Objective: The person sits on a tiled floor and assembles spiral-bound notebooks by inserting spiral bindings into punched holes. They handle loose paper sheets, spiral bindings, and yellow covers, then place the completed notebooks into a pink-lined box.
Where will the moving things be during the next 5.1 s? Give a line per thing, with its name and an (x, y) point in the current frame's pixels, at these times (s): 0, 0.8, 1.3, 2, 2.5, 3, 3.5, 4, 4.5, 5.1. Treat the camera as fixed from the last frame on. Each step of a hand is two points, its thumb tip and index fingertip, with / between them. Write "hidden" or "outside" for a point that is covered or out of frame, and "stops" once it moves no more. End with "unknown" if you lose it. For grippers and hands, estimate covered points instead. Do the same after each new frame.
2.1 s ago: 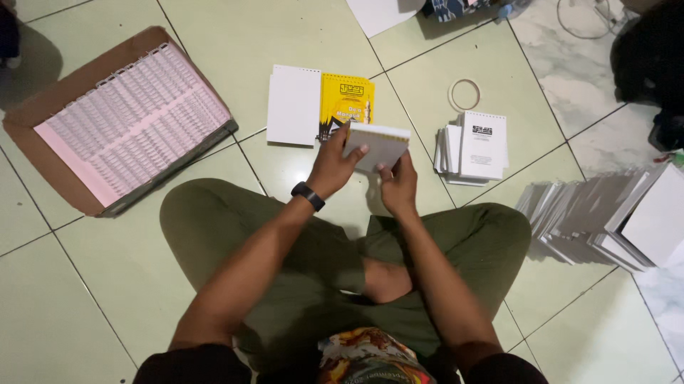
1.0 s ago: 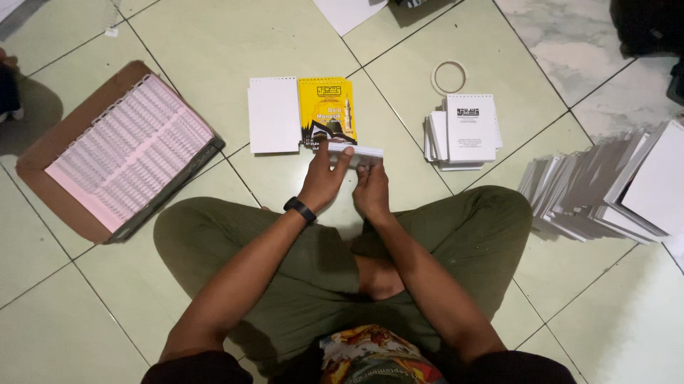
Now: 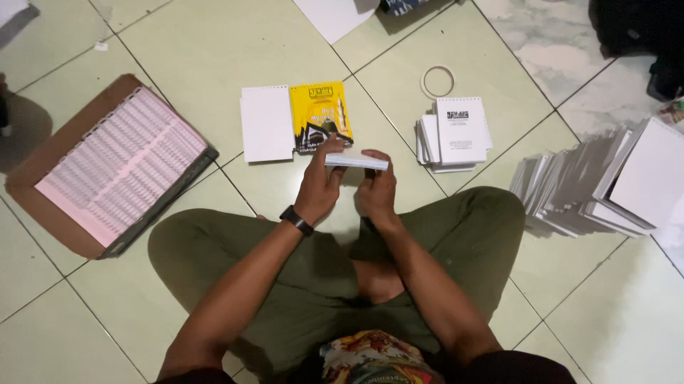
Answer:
stack of white punched notebook pages: (357, 161) (360, 155) (337, 160) (320, 128) (318, 129) (318, 129) (279, 116) (261, 125) (270, 124) (318, 140)
bunch of white spiral bindings: (178, 147) (178, 147) (178, 147) (178, 147) (170, 163) (158, 153) (179, 121) (331, 180) stops
single white spiral binding: hidden hidden hidden hidden hidden hidden hidden (348, 176) (348, 176) (389, 153)
left hand: (342, 163)/(342, 149) (343, 155)/(342, 144) (322, 147)/(318, 128) (308, 140)/(296, 117) (309, 127)/(300, 123) (306, 127)/(297, 117) (276, 121)/(250, 106) (238, 110)/(205, 104) (247, 105)/(220, 99) (313, 132)/(303, 112)
right hand: (370, 168)/(366, 154) (369, 162)/(367, 153) (346, 179)/(349, 181) (195, 152)/(192, 131) (160, 177)/(173, 126) (160, 166)/(165, 149) (155, 128)/(156, 111) (343, 191)/(364, 176) (370, 178)/(385, 172) (393, 163)/(392, 150)

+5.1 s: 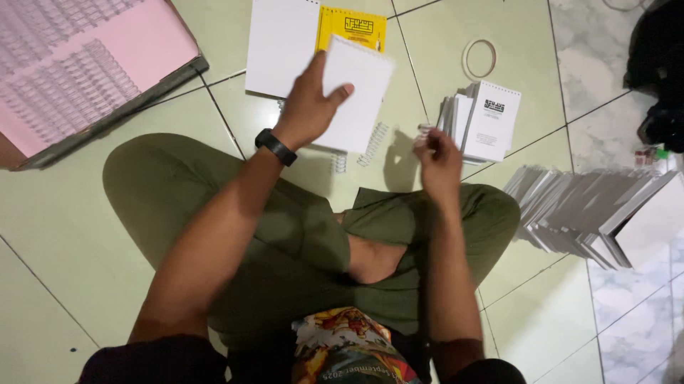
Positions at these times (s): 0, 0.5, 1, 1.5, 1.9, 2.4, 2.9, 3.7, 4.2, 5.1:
stack of white punched notebook pages: (353, 96) (368, 153) (369, 155) (363, 166) (358, 182) (376, 197) (381, 181) (375, 176) (367, 183) (364, 179)
single white spiral binding: (424, 135) (438, 133) (415, 135) (406, 144) (401, 163) (417, 172) (422, 160) (416, 151) (416, 155) (409, 154)
left hand: (351, 86)/(344, 54) (375, 144)/(377, 124) (377, 148)/(380, 126) (375, 162)/(387, 136) (370, 178)/(383, 151) (385, 198)/(393, 167) (380, 178)/(398, 154) (371, 170)/(400, 139) (373, 172)/(402, 143) (375, 174)/(391, 139)
right hand: (419, 144)/(422, 129) (442, 142)/(437, 133) (402, 137)/(415, 124) (398, 160)/(408, 135) (389, 178)/(397, 156) (403, 171)/(406, 164) (408, 161)/(409, 155) (405, 158)/(405, 154) (403, 155)/(406, 152) (408, 155)/(402, 158)

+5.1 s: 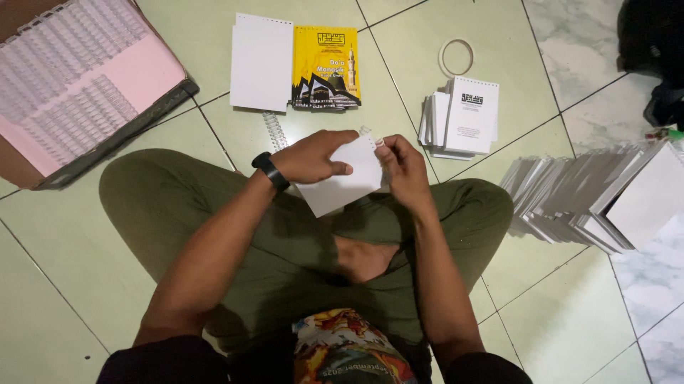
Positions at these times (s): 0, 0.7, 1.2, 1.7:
left hand: (350, 167)/(365, 133) (349, 161)/(363, 131) (345, 158)/(360, 128) (339, 155)/(353, 125)

